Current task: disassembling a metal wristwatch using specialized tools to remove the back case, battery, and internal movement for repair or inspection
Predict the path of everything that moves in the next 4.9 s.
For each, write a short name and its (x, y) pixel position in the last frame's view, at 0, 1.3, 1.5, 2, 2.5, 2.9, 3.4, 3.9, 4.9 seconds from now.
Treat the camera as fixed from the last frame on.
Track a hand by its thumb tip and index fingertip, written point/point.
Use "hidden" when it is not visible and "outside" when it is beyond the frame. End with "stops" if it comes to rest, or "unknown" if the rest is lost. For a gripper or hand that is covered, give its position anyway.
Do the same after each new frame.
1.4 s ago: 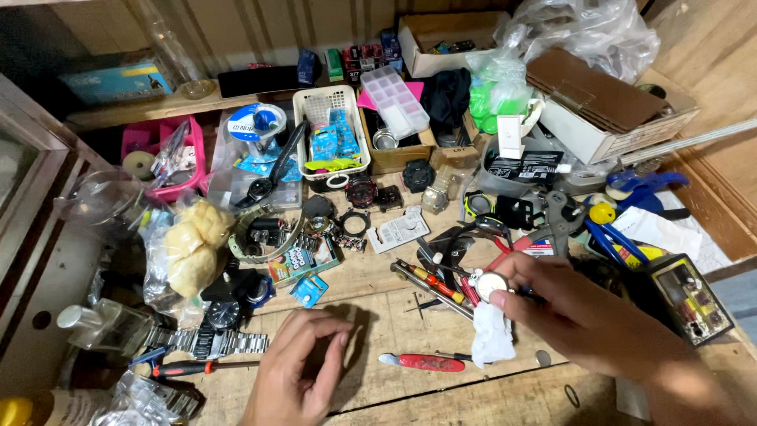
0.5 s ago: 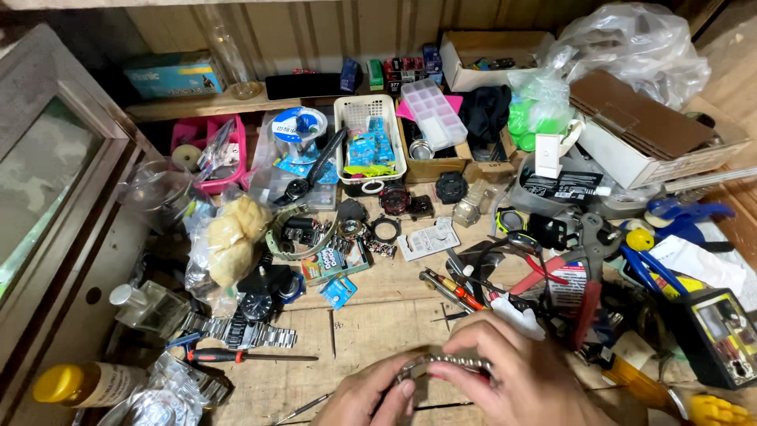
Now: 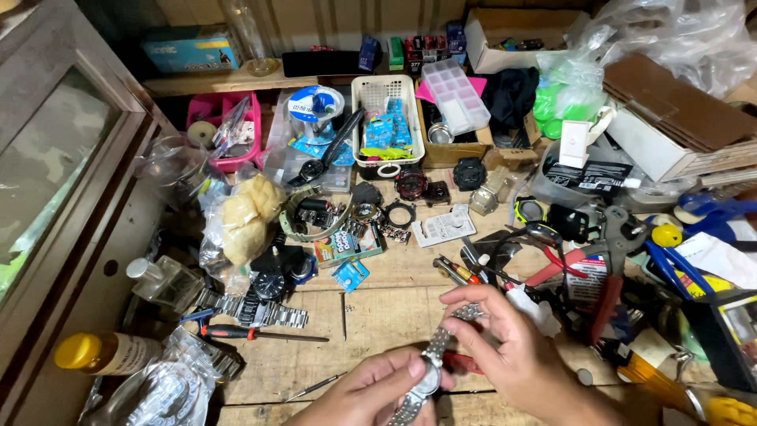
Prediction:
silver metal wristwatch: (426, 376) (392, 344) (395, 345) (390, 347) (391, 348) (394, 349) (396, 350) (401, 350) (400, 344)
red-handled case knife: (464, 363) (437, 347) (434, 348) (427, 342) (435, 345) (435, 344) (431, 345) (428, 346) (450, 340)
left hand: (425, 374)/(455, 377) (423, 374)/(420, 327) (423, 363)/(420, 328) (412, 357)/(413, 339) (410, 353)/(409, 338) (420, 361)/(414, 341) (415, 355)/(413, 341) (420, 358)/(408, 345) (419, 348)/(414, 331)
right hand: (451, 324)/(449, 303) (436, 357)/(432, 344) (435, 355)/(432, 343) (435, 354)/(433, 337) (438, 360)/(438, 343) (438, 358)/(443, 353) (439, 357)/(449, 356) (430, 357)/(449, 369) (420, 356)/(427, 350)

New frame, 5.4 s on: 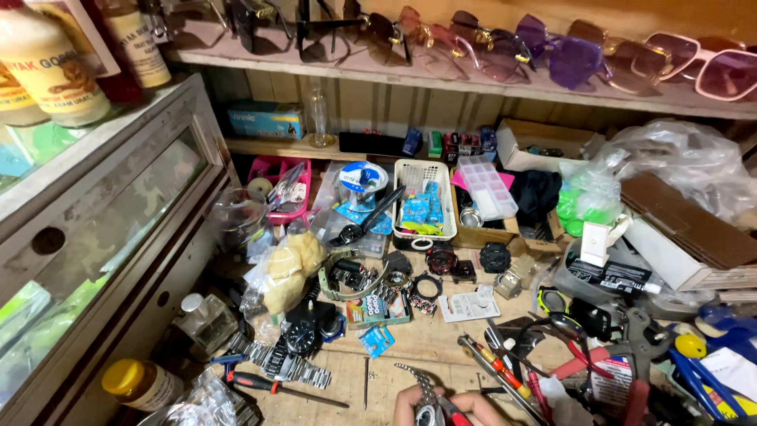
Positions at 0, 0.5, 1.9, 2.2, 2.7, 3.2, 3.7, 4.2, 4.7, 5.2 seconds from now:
silver metal wristwatch: (427, 414) (414, 400) outside outside (422, 423) outside outside outside outside outside
red-handled case knife: (480, 415) (489, 403) outside outside (497, 419) (497, 413) outside outside outside outside
round metal case back: (444, 405) (459, 390) (469, 381) stops
white plastic spacer ring: hidden (414, 401) (430, 425) outside (450, 418) (462, 405) stops
left hand: (459, 406)/(457, 397) (427, 403)/(426, 376) outside/(451, 394) outside/(454, 400) outside/(448, 391) outside/(454, 423) outside/(434, 392) outside/(421, 405) (425, 422)/(432, 400) outside/(437, 421)

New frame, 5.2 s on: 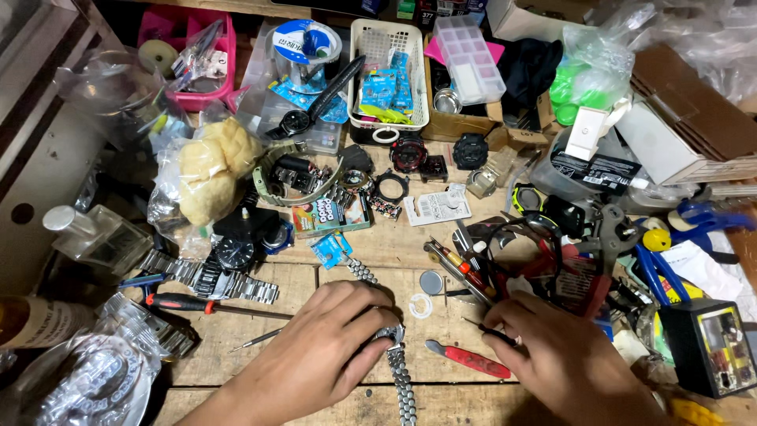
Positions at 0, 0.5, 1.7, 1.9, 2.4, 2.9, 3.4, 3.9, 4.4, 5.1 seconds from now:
thin black-handled tool: (497, 334) (463, 355) (462, 303) (481, 311) (467, 328) hidden hidden hidden hidden hidden
small silver precision screwdriver: (258, 340) (258, 340) hidden hidden hidden hidden (378, 367) (398, 350) (395, 318) (399, 321)
left hand: (392, 342)/(395, 330) (404, 361)/(411, 335) (349, 323)/(336, 327) (286, 335)/(268, 326) (300, 354)/(275, 336) (296, 345)/(284, 342) (407, 366)/(411, 359) (410, 364)/(414, 331) (385, 330)/(387, 313) (394, 332)/(398, 319)
right hand: (487, 341)/(491, 320) (452, 352)/(455, 339) (464, 309)/(466, 283) (466, 320)/(461, 286) (448, 324)/(442, 303) (437, 333)/(431, 329) (429, 368)/(421, 361) (432, 355)/(432, 350) (424, 342)/(425, 337) (412, 337)/(418, 337)

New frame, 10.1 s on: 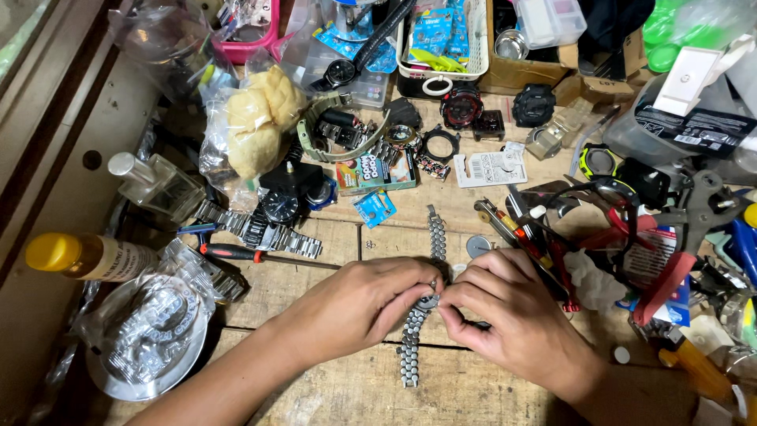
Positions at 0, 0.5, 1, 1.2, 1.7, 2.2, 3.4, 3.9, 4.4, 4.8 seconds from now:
silver metal wristwatch: (427, 301) (425, 306) (418, 312) (419, 315) (422, 314) (412, 305) (422, 291) (408, 302) (425, 299) (489, 281)
small silver precision screwdriver: (433, 286) (431, 286) (430, 288) (430, 290) (426, 284) (420, 280) (418, 276) (418, 276) (404, 263) (446, 293)
left hand: (425, 295)/(437, 289) (425, 293)/(436, 290) (423, 296)/(430, 293) (425, 299)/(433, 293) (423, 294)/(432, 290) (415, 290)/(431, 284) (419, 283)/(422, 285) (418, 286)/(420, 287) (407, 282)/(407, 279) (444, 319)/(442, 266)
right hand: (441, 303)/(449, 307) (441, 301)/(450, 307) (443, 298)/(449, 304) (442, 305)/(448, 303) (443, 306)/(452, 308) (441, 304)/(448, 302) (427, 318)/(437, 309) (426, 314)/(433, 305) (435, 312)/(441, 305) (457, 302)/(455, 278)

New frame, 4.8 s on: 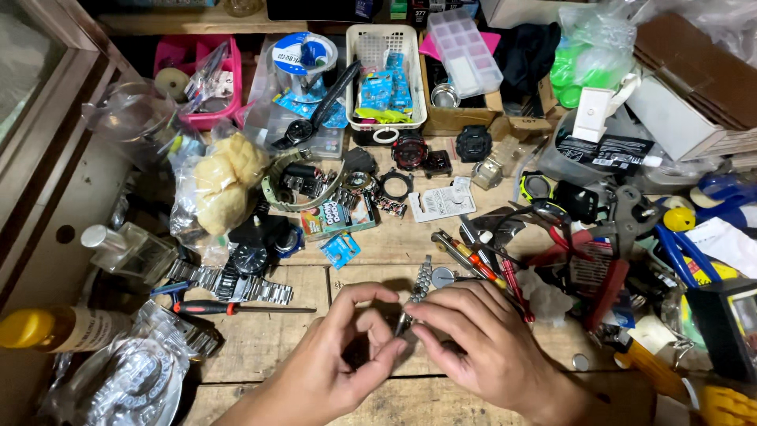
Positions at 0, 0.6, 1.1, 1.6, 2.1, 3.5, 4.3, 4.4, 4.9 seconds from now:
silver metal wristwatch: (408, 317) (408, 317) (363, 333) (358, 331) (354, 333) (345, 344) (346, 351) (343, 353) (354, 336)
small silver precision screwdriver: (402, 323) (389, 324) (379, 315) (382, 316) (381, 317) (384, 319) stops
left hand: (402, 348)/(398, 298) (390, 343)/(395, 315) (372, 318)/(382, 307) (380, 329)/(381, 325) (378, 331)/(381, 327) (383, 333)/(373, 333) (385, 335)/(372, 338) (384, 335)/(366, 341) (386, 338)/(375, 340)
right hand: (414, 330)/(408, 308) (415, 319)/(417, 309) (405, 342)/(404, 338) (393, 346)/(401, 343) (390, 345)/(399, 346) (385, 349)/(392, 348) (387, 347)/(401, 352) (384, 348)/(396, 349) (390, 342)/(410, 352)

